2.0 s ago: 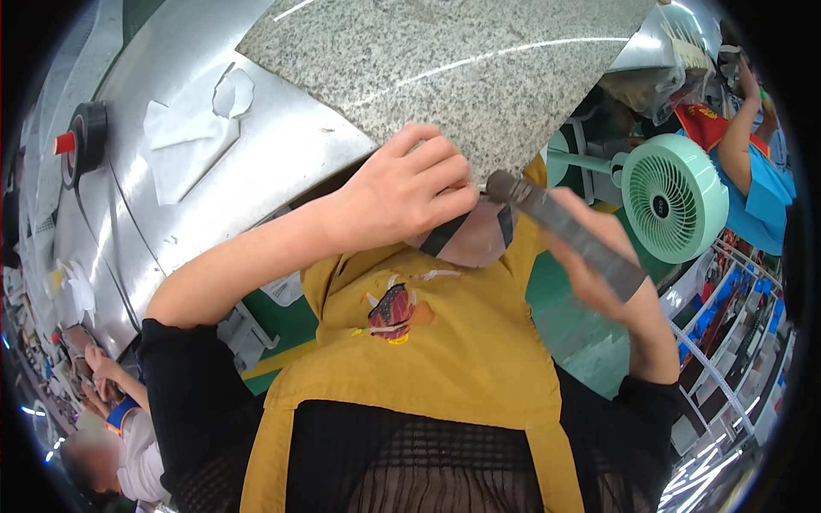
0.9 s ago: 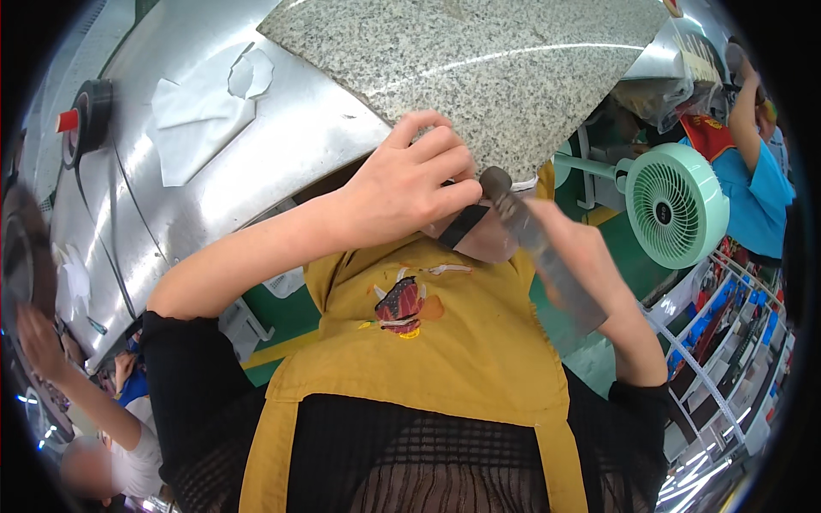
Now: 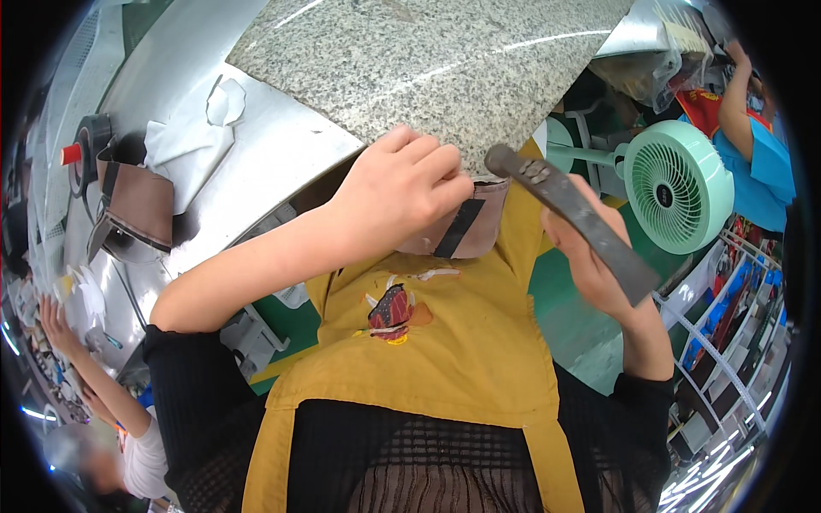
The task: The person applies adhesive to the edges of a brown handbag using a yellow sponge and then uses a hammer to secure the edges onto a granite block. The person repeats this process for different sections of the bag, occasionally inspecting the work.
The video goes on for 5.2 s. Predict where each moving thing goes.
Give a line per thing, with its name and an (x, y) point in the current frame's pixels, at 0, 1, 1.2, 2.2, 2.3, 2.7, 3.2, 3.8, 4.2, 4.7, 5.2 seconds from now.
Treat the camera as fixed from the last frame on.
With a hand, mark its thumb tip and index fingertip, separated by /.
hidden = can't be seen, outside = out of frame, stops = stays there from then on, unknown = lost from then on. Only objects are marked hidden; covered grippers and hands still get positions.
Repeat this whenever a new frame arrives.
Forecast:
metal hammer with wooden handle: (564, 205) (531, 235) (566, 202) (581, 205) (560, 213) (549, 224) (546, 220) (560, 226) (520, 240) (551, 222) (578, 209)
brown bag piece with black strips: (462, 224) (446, 232) (455, 224) (465, 230) (463, 225) (468, 228) (461, 228) (468, 227) (457, 234) (462, 228) (475, 228)
left hand: (441, 191)/(458, 180) (423, 198)/(447, 185) (423, 198)/(447, 184) (472, 186)/(473, 177) (465, 186)/(469, 177) (452, 205)/(472, 187) (443, 199)/(460, 188) (436, 210)/(455, 194) (438, 205)/(450, 195) (451, 194)/(465, 181) (451, 207)/(466, 192)
right hand: (548, 220)/(537, 197) (527, 227)/(516, 199) (529, 231)/(519, 181) (560, 225)/(548, 189) (550, 229)/(536, 188) (548, 235)/(529, 193) (538, 225)/(525, 193) (536, 239)/(521, 197) (520, 241)/(507, 199) (544, 236)/(528, 191) (544, 224)/(528, 182)

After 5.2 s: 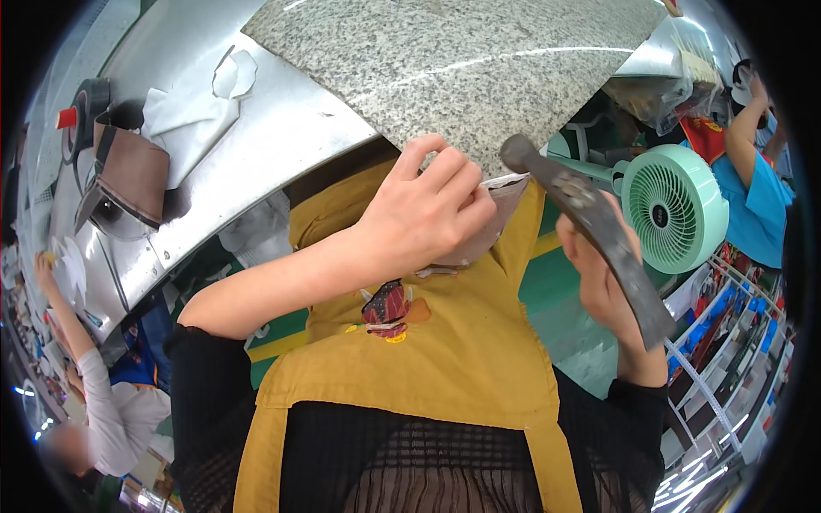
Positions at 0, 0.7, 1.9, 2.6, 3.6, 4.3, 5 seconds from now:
metal hammer with wooden handle: (590, 221) (578, 219) (571, 136) (562, 79) stops
brown bag piece with black strips: (481, 228) (475, 229) (465, 214) (416, 267) (388, 281) (363, 348) (322, 363)
left hand: (458, 205)/(476, 192) (450, 212)/(468, 199) (441, 214)/(419, 178) (376, 270)/(388, 244) (320, 244)/(336, 234) (254, 289)/(268, 279) (173, 256)/(205, 217)
right hand: (553, 231)/(542, 188) (547, 238)/(536, 188) (556, 138)/(548, 109) (497, 238)/(483, 206) (445, 285)/(433, 249) (438, 371)/(393, 303) (333, 357)/(230, 245)

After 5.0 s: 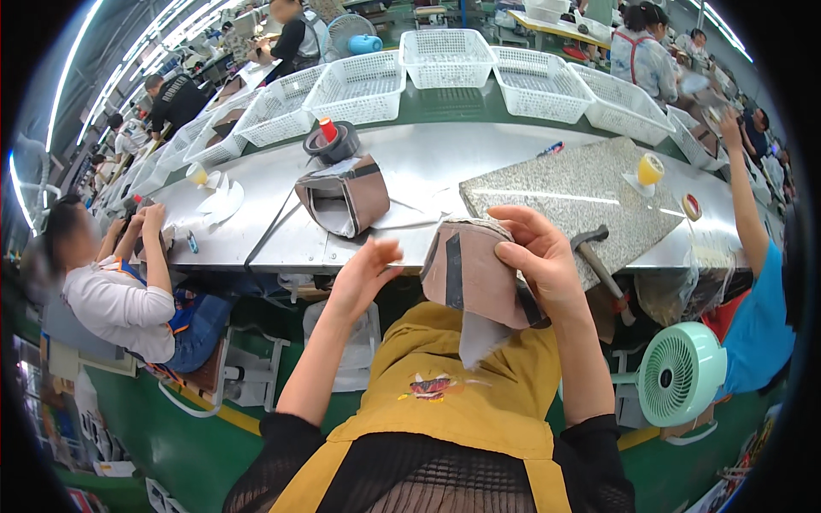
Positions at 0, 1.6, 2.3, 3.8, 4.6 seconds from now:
brown bag piece with black strips: (477, 274) (460, 223) (454, 202) (216, 151) (239, 126)
left hand: (374, 245)/(399, 247) (446, 225)/(456, 222) (481, 208)/(477, 203) (202, 115)/(203, 118) (229, 98)/(232, 98)
right hand: (499, 250)/(489, 214) (508, 217)/(501, 207) (503, 201)/(506, 190) (511, 228)/(512, 218) (504, 246)/(507, 224)

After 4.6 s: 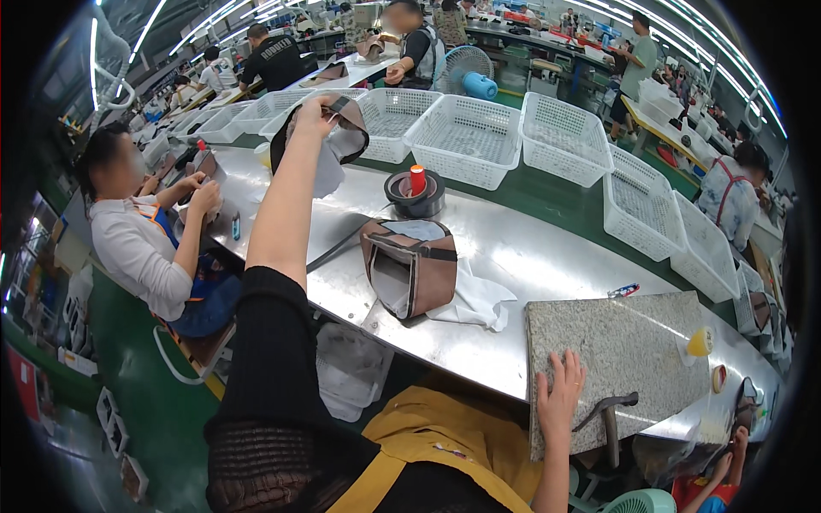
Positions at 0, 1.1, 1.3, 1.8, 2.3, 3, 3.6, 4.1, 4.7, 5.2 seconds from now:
brown bag piece with black strips: (327, 135) (360, 118) (366, 96) (391, 129) (391, 129) hidden hidden hidden hidden hidden
brown bag piece with black strips: (410, 268) (410, 268) (410, 268) (410, 268) (413, 268) (563, 343) (556, 347) (555, 349) (590, 340) (575, 361)
left hand: (326, 96)/(330, 97) (358, 87)/(361, 85) (366, 75)/(366, 73) (365, 124)/(368, 124) (385, 253)/(396, 238) (579, 319)/(589, 299) (543, 403)/(565, 393) (528, 388)/(546, 387) (525, 355)/(522, 358) (540, 387)/(569, 366)
right hand: (542, 376)/(554, 356) (543, 384)/(555, 365) (545, 387)/(556, 367) (549, 385)/(559, 366) (548, 375)/(557, 358) (606, 402)/(616, 386) (608, 424)/(619, 408) (605, 403)/(610, 388) (594, 404)/(606, 387) (630, 404)/(644, 387)

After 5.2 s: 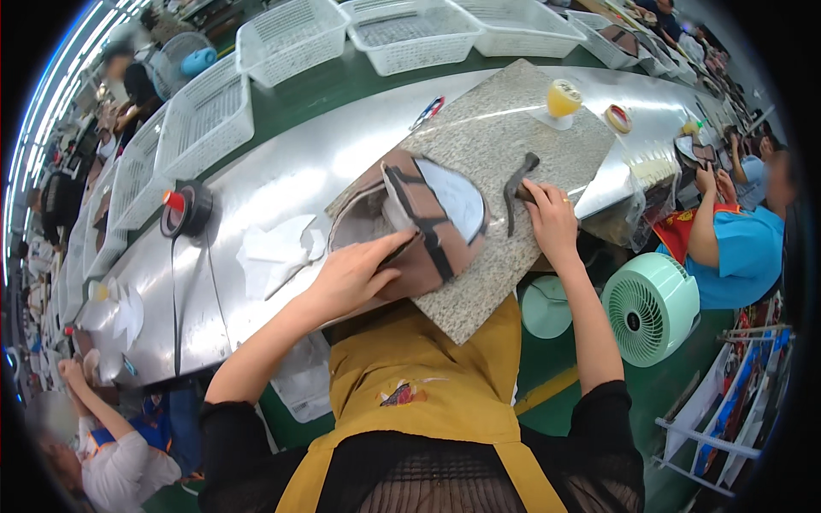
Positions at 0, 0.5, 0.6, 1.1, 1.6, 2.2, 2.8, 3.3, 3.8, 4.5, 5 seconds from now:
brown bag piece with black strips: (410, 227) (429, 238) (429, 238) (429, 238) (419, 243) (447, 257) stops
yellow adhesive bottle: (563, 99) (563, 99) (550, 96) (609, 117) (614, 184) (525, 202) (508, 210) (484, 204) (480, 207) (501, 222) (510, 186)
left hand: (396, 280)/(407, 238) (491, 134)/(495, 123) (507, 128)/(515, 120) (525, 132)/(533, 126) (454, 181)/(448, 174) (457, 241)/(443, 216) (456, 244)/(439, 223) (448, 248)/(435, 226) stops
right hand: (529, 207)/(528, 182) (559, 104)/(573, 76) (539, 99)/(556, 68) (619, 104)/(609, 104) (635, 176)/(612, 159) (531, 206)/(539, 161) (504, 228)/(519, 177) (472, 222)/(484, 171) (475, 229)/(470, 182) (488, 241)/(495, 186) (503, 201)/(505, 156)

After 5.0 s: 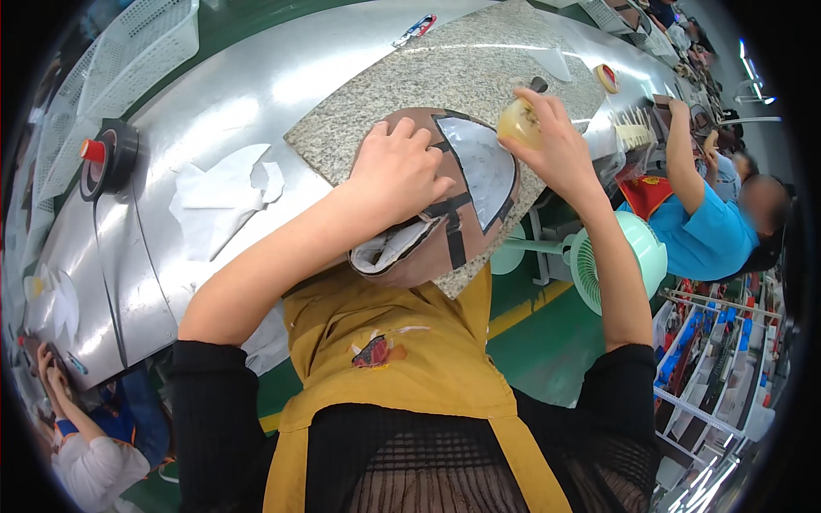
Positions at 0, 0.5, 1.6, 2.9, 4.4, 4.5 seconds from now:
yellow adhesive bottle: (520, 126) (493, 113) (509, 115) (506, 167) (476, 124) (471, 116)
right hand: (507, 140)/(518, 93) (482, 135)/(493, 81) (498, 133)/(507, 81) (496, 169)/(498, 118) (466, 141)/(478, 88) (458, 131)/(469, 80)

